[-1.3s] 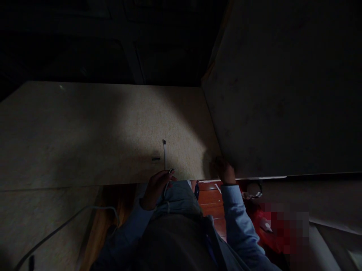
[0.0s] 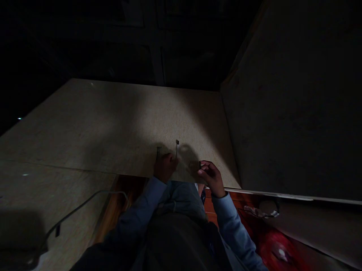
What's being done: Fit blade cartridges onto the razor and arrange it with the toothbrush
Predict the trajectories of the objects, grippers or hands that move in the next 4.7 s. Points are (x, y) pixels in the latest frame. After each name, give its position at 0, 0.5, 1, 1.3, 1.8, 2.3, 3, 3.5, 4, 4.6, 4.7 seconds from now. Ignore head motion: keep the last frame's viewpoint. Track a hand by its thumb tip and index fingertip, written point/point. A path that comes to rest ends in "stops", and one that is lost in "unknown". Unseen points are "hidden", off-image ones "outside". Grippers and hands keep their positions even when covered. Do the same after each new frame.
white toothbrush with dark bristles: (176, 154) (180, 161) (187, 167) (193, 176) (192, 175) (196, 181) (196, 182) (186, 171) (182, 164) (176, 162) (177, 163)
dark blade cartridge: (200, 165) (201, 166) (206, 164) (206, 164) (205, 166) (206, 165) (205, 164) (198, 170) (194, 175) (189, 177) (189, 178)
left hand: (176, 158)/(174, 158) (179, 170)/(180, 162) (182, 180)/(183, 176) (188, 186)/(186, 188) (192, 185)/(188, 191) (195, 190)/(192, 196) (194, 190)/(193, 196) (187, 181)/(186, 187) (192, 178)/(185, 185) (184, 172)/(181, 182) (185, 174)/(179, 183)
right hand: (198, 171)/(200, 164) (200, 171)/(200, 164) (208, 169)/(205, 162) (208, 169)/(203, 160) (210, 171)/(200, 161) (212, 170)/(203, 161) (210, 170)/(203, 160) (198, 176)/(197, 165) (187, 183)/(193, 172) (195, 179)/(194, 183) (196, 180)/(195, 184)

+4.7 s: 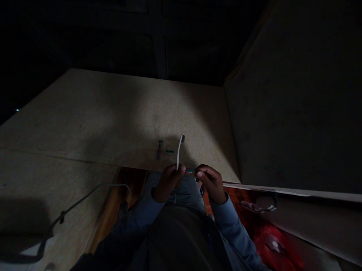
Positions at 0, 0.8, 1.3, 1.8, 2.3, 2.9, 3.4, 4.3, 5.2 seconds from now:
white toothbrush with dark bristles: (178, 156) (179, 157) (184, 158) (192, 170) (196, 174) (195, 172) (194, 172) (197, 174) (189, 167)
dark blade cartridge: (191, 171) (191, 174) (197, 172) (206, 163) (208, 161) (207, 162) (207, 161) (208, 161) (209, 166)
left hand: (186, 166)/(180, 176) (188, 167)/(187, 177) (185, 166)/(188, 175) (188, 175)/(186, 189) (191, 180)/(187, 195) (191, 176)/(187, 191) (191, 176)/(188, 191) (194, 180)/(188, 196) (187, 172)/(185, 188)
right hand: (197, 172)/(196, 176) (188, 190)/(189, 170) (197, 180)/(196, 165) (203, 170)/(206, 157) (206, 168)/(209, 155) (205, 168)/(206, 155) (205, 167)/(207, 153) (207, 168)/(207, 154) (214, 173)/(204, 160)

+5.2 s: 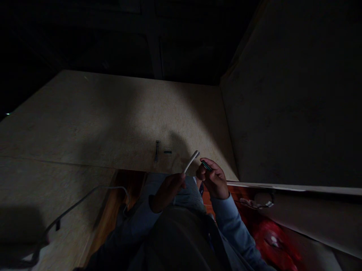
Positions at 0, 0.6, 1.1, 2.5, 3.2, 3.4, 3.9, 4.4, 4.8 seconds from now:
white toothbrush with dark bristles: (187, 167) (186, 167) (183, 166) (187, 154) (185, 156) (185, 156) (182, 156) stops
dark blade cartridge: (206, 166) (202, 170) (203, 165) hidden hidden hidden hidden (228, 160) (228, 160)
left hand: (185, 173)/(184, 188) (184, 173)/(184, 188) (184, 171)/(185, 186) (189, 162)/(187, 170) (189, 162)/(187, 170) (188, 162)/(186, 170) (186, 162)/(185, 170) (182, 161)/(185, 170) (182, 163)/(182, 171)
right hand: (211, 172)/(201, 160) (206, 177)/(198, 164) (203, 171)/(201, 160) (228, 164)/(227, 160) (229, 163)/(230, 161) (230, 162)/(231, 162) (230, 163)/(231, 162) (216, 164)/(218, 161) (181, 161)/(180, 160)

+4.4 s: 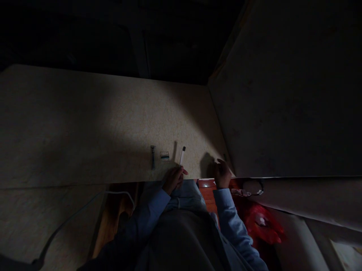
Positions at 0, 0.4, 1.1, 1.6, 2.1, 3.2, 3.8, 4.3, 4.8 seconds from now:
white toothbrush with dark bristles: (182, 160) (180, 161) (195, 159) (218, 157) (216, 156) stops
razor handle: (153, 157) (153, 157) (153, 157) (153, 157) (153, 157) (153, 157) (152, 154) (149, 165) (151, 164)
left hand: (184, 166)/(186, 174) (184, 167)/(183, 176) (191, 176)/(188, 177) (191, 176)/(189, 178) (191, 176)/(189, 178) (165, 170)/(165, 172) (154, 156)/(153, 153) (150, 159)/(151, 159) (154, 159)/(154, 159)
right hand: (215, 164)/(215, 160) (182, 165)/(180, 164) (195, 159)/(193, 161) (213, 158)/(214, 159) (215, 159)/(215, 157) (198, 165)/(194, 163) (185, 167)/(182, 164) (175, 162)/(171, 159) (166, 160)/(162, 158)

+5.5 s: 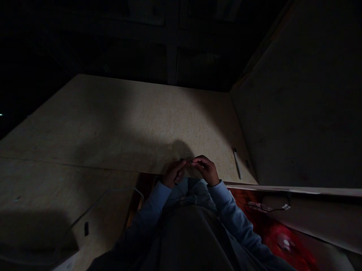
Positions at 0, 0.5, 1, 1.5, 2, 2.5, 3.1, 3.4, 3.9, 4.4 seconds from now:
razor handle: (180, 167) (189, 173) (194, 175) (195, 173) (202, 177) (202, 181) (204, 178) stops
blade cartridge with green strip: (191, 161) (198, 170) (203, 173) (209, 176) (217, 179) (221, 175) (214, 175) stops
left hand: (186, 160)/(186, 167) (195, 168)/(192, 178) (200, 174)/(202, 174) (208, 179)/(206, 175) (216, 181)/(212, 181) (206, 169)/(209, 184) (208, 173)/(204, 189) (209, 175)/(207, 189) (208, 175)/(208, 188) (210, 179)/(202, 190)
right hand: (192, 164)/(192, 163) (202, 169)/(198, 167) (205, 172)/(205, 165) (205, 181)/(205, 170) (212, 189)/(213, 174) (222, 184)/(216, 170) (216, 185)/(209, 169) (214, 183)/(207, 168) (215, 184)/(208, 168) (214, 186)/(207, 171)

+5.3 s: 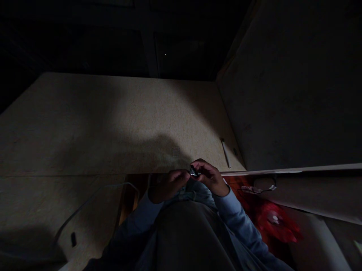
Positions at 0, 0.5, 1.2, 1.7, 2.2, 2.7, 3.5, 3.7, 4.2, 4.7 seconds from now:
razor handle: (189, 175) (188, 170) (175, 166) (177, 163) (198, 155) (216, 147) (214, 148) stops
blade cartridge with green strip: (195, 170) (194, 165) (180, 159) (176, 154) (198, 145) (212, 139) stops
clear plastic cartridge case: (176, 151) (176, 151) (176, 151) (176, 151) (176, 151) (176, 151) (176, 151) (176, 150) (178, 152) (188, 156)
left hand: (190, 173)/(183, 185) (189, 167)/(184, 180) (176, 161)/(186, 166) (181, 160)/(187, 161) (190, 165)/(189, 158) (183, 171)/(182, 171) (171, 160)/(170, 149) (173, 157)/(172, 145) (177, 157)/(175, 145) (186, 162)/(186, 151)
right hand: (197, 179)/(191, 167) (197, 173)/(191, 162) (197, 167)/(192, 162) (181, 175)/(182, 176) (196, 163)/(196, 166) (217, 154)/(215, 156) (217, 154)/(215, 154) (206, 162)/(203, 159) (191, 160)/(191, 154) (186, 159)/(188, 151)

